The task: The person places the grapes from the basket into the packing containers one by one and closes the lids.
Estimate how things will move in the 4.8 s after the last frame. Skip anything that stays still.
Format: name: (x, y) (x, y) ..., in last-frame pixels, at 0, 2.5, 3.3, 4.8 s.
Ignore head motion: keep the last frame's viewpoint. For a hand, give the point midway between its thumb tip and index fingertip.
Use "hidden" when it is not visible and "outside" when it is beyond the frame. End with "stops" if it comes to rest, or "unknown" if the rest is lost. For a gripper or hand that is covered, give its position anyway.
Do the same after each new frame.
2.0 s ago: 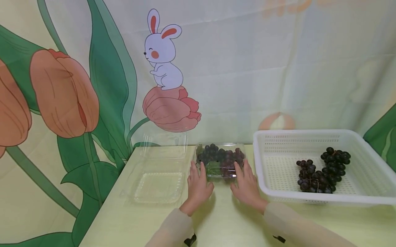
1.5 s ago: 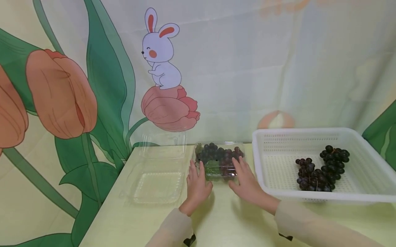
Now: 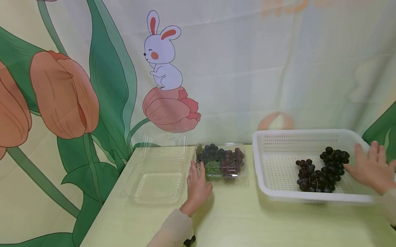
right hand: (331, 150) (348, 159) (342, 160) unknown

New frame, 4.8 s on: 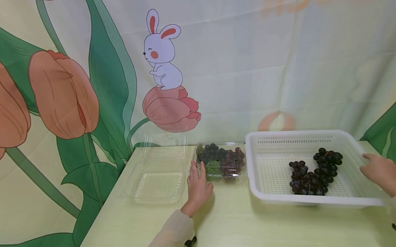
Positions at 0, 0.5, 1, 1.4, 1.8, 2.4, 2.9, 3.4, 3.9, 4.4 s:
left hand: (201, 167) (201, 167) (202, 165) (208, 163) (221, 160) (238, 160) (253, 162) (264, 161) (278, 161) (288, 161)

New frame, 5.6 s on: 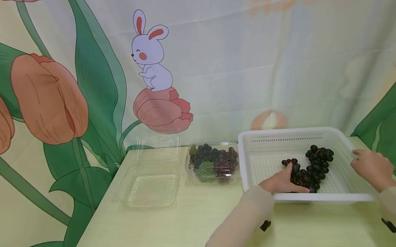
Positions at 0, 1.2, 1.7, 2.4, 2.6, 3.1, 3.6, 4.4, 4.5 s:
left hand: (284, 169) (279, 171) (277, 171) (272, 167) (275, 168) (276, 168) (277, 171) (278, 176) (278, 175)

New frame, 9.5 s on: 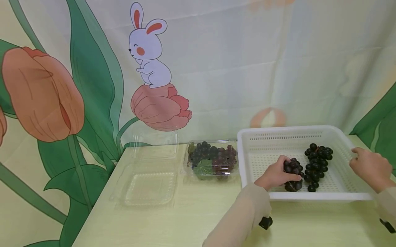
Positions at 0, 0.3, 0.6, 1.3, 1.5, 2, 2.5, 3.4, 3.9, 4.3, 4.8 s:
dark purple grape bunch: (293, 174) (294, 173) (295, 171) (295, 169) (294, 168) (289, 164) (284, 166) (254, 158) (228, 151) (211, 149) (190, 148)
left hand: (281, 164) (282, 162) (283, 160) (281, 158) (280, 157) (274, 155) (269, 158) (240, 151) (217, 145) (201, 143) (183, 142)

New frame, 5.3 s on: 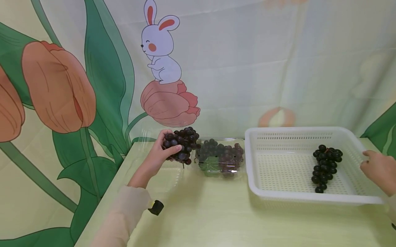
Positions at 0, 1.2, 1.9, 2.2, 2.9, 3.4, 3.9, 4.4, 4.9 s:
dark purple grape bunch: (181, 145) (155, 157) (152, 166) (154, 169) (162, 172) (166, 174) stops
left hand: (175, 138) (154, 148) (151, 155) (154, 157) (162, 161) (167, 164) (169, 168) stops

